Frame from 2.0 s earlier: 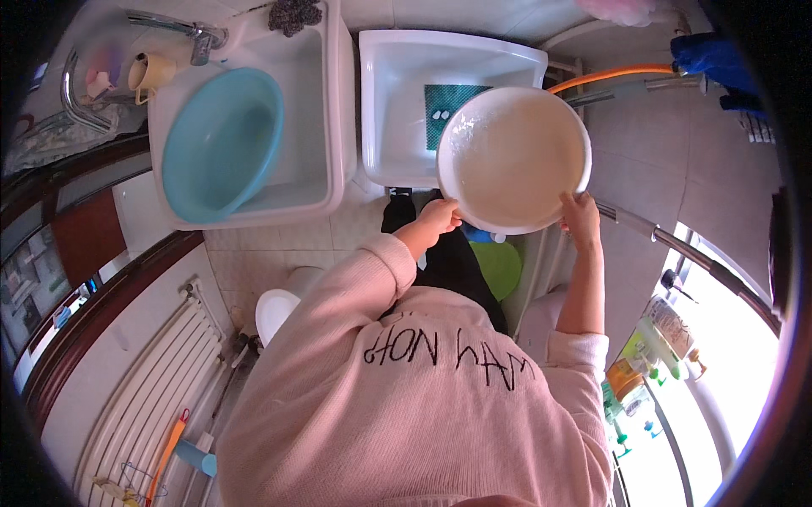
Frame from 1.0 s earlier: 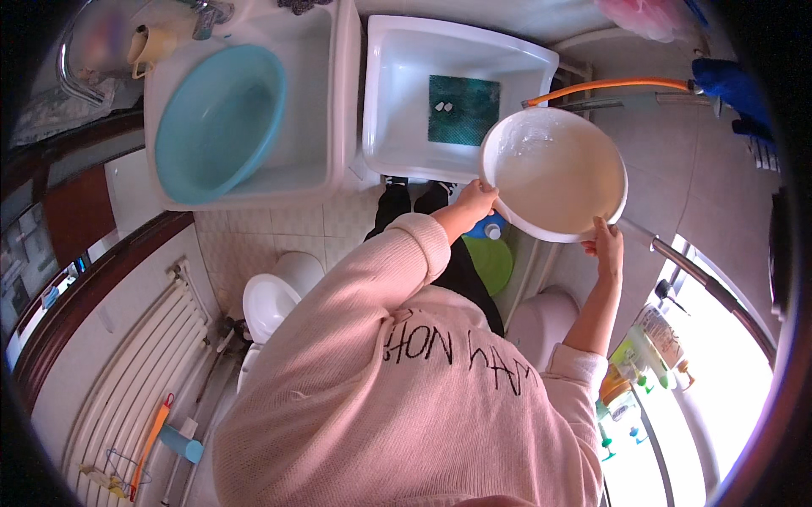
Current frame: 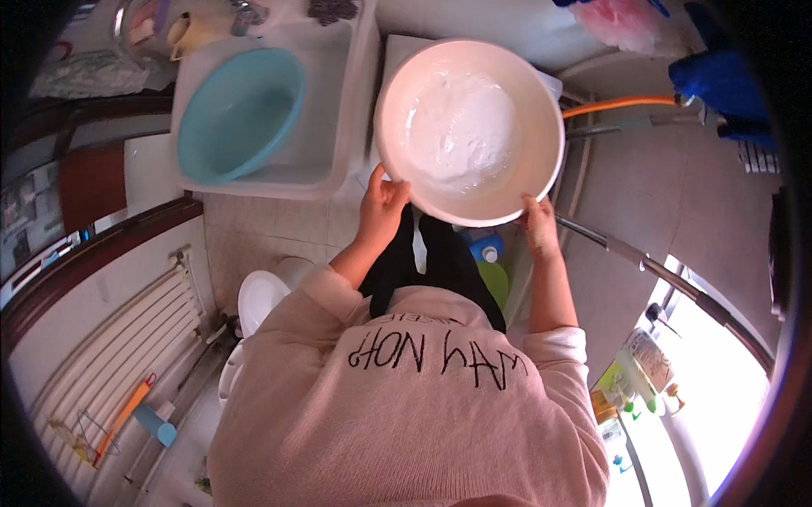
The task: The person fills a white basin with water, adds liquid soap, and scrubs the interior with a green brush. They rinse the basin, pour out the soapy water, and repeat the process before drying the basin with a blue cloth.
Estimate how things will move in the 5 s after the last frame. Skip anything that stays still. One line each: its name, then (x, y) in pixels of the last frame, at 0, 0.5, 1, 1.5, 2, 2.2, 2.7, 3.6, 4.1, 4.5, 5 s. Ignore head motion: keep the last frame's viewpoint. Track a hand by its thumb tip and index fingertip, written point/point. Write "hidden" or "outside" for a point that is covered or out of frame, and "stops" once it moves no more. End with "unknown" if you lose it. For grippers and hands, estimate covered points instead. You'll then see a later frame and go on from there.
white plastic basin: (469, 132) (468, 100) (413, 93) (427, 93) (449, 119) (447, 100) (390, 109) (262, 261) (240, 303) (233, 316) (231, 296)
left hand: (410, 186)/(393, 163) (383, 183)/(379, 168) (334, 190)/(346, 197) (329, 179)/(343, 181) (345, 194)/(319, 164) (345, 179)/(324, 151) (314, 232)/(287, 207) (299, 348)/(301, 340) (332, 367)/(334, 357) (321, 363)/(323, 354) (320, 362)/(321, 355)
right hand: (526, 195)/(521, 187) (540, 123)/(550, 127) (363, 56)/(422, 47) (427, 52)/(474, 55) (507, 180)/(506, 169) (508, 153)/(509, 143) (458, 162)/(462, 135) (248, 305)/(252, 295) (233, 338)/(229, 330) (232, 350)/(227, 348) (223, 321)/(223, 312)

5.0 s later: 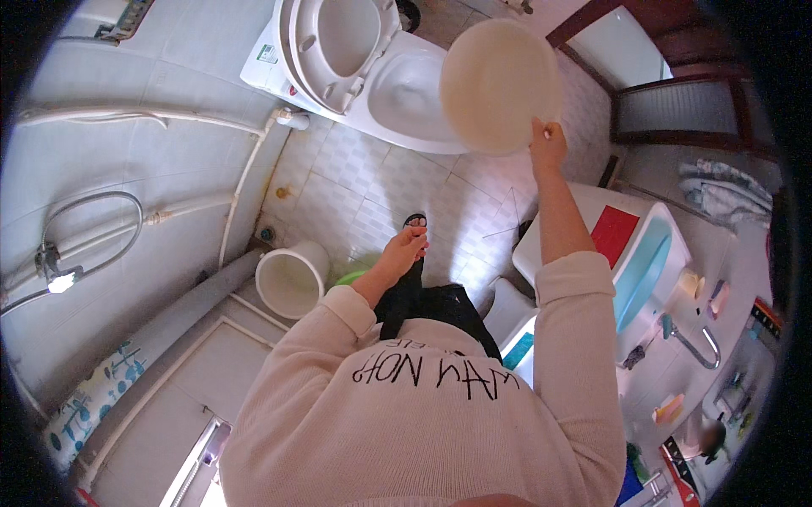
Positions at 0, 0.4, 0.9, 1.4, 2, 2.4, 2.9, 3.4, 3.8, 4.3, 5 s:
white plastic basin: (500, 86) (525, 119) (501, 267) (506, 337) (511, 357) stops
left hand: (424, 236)/(427, 233) (445, 248)/(447, 244) (471, 310)/(473, 304) (504, 349)/(502, 343) (529, 349)/(526, 344) (547, 368)/(545, 364) (524, 388)/(520, 382) (525, 374)/(521, 366) (518, 379)/(514, 380) stops
right hand: (535, 121)/(541, 127) (557, 202)/(545, 198) (518, 343)/(510, 337) (497, 393)/(493, 386) (511, 382)/(504, 370) (521, 484)/(525, 478) (512, 498)/(516, 493) (510, 376)/(512, 371) (515, 386)/(519, 383) (513, 377)/(515, 373) (513, 390)/(515, 386)

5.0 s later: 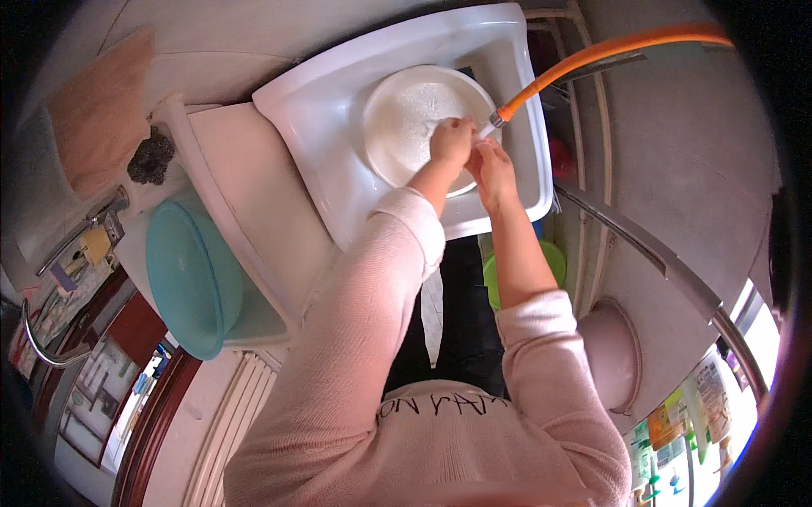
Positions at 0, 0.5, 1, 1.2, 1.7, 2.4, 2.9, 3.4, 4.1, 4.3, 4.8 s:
left hand: (468, 121)/(466, 128) (481, 131)/(489, 141) (466, 117)/(470, 130) (461, 122)/(469, 136) (480, 133)/(475, 135) (484, 141)/(471, 141) (467, 134)/(475, 145) (471, 136)/(477, 144) (451, 175)/(446, 153) (433, 172)/(412, 135) (254, 247)/(303, 152)
right hand: (480, 139)/(470, 134) (488, 147)/(480, 154) (472, 118)/(452, 120) (463, 121)/(446, 126) (467, 155)/(459, 138) (451, 111)/(446, 115) (469, 139)/(454, 139) (475, 150)/(470, 149) unknown

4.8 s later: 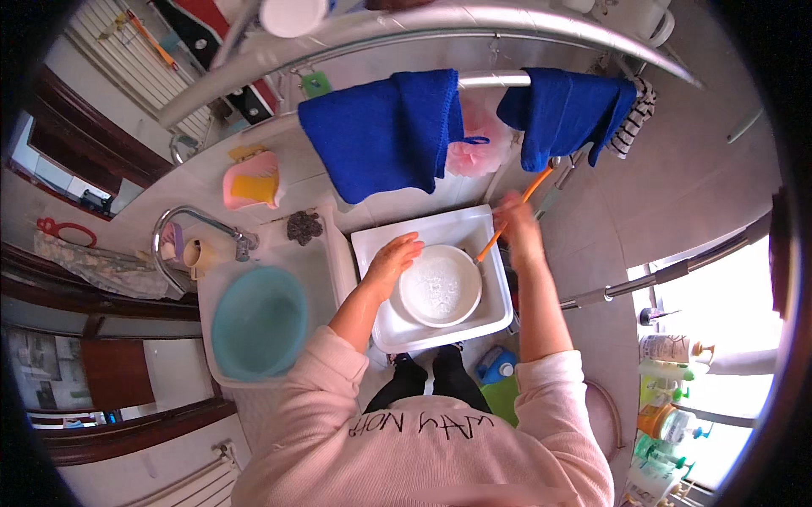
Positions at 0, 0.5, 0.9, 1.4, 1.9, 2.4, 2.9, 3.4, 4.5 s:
blue cloth: (383, 132) (383, 132) (390, 140) (466, 287) (495, 299) (491, 335) (487, 297) (474, 329) (481, 243)
left hand: (412, 243)/(418, 235) (360, 193)/(323, 166) (392, 185)/(386, 161) (473, 320)/(466, 296) (511, 336)/(486, 278) (506, 315)/(541, 322) (491, 320)/(479, 302) (486, 300)/(515, 325) (463, 237)/(476, 230)
right hand: (510, 205)/(505, 195) (458, 253)/(462, 241) (456, 242)/(453, 227) (480, 298)/(470, 271) (511, 271)/(492, 272) (549, 296)/(512, 256) (487, 268)/(487, 263) (501, 301)/(502, 278) (487, 275)/(488, 278)

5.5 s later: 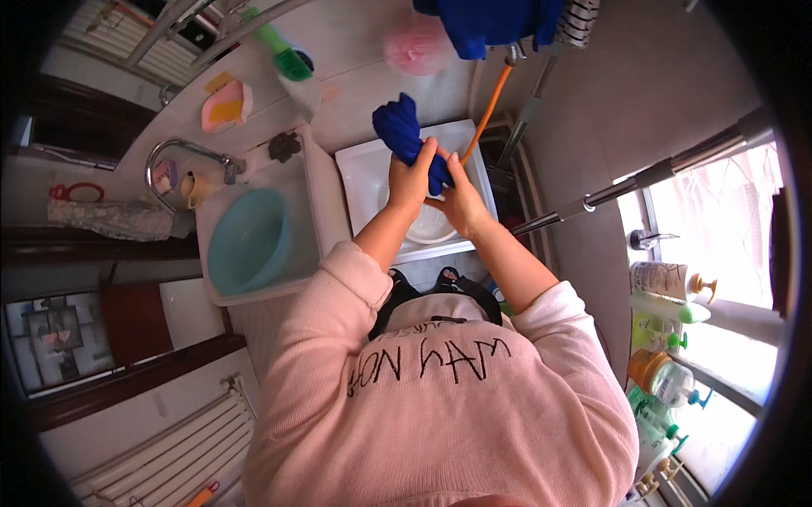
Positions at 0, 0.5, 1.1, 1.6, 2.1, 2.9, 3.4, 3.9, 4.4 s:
blue cloth: (410, 139) (440, 206) (445, 221) (445, 205) (437, 191) (417, 211) (372, 264) (276, 368) (258, 386)
left hand: (432, 143)/(428, 144) (447, 198)/(446, 167) (461, 219)/(471, 228) (466, 215)/(457, 209) (452, 204)/(429, 206) (393, 230)/(388, 213) (385, 287)/(381, 274) (279, 371)/(289, 361) (258, 394)/(265, 388)
right hand: (457, 154)/(438, 150) (470, 159)/(461, 168) (440, 184)/(422, 170) (429, 146)/(429, 170) (438, 135)/(436, 161) (410, 213)/(409, 199) (368, 264)/(364, 252) (276, 368)/(270, 358) (239, 371)/(238, 363)

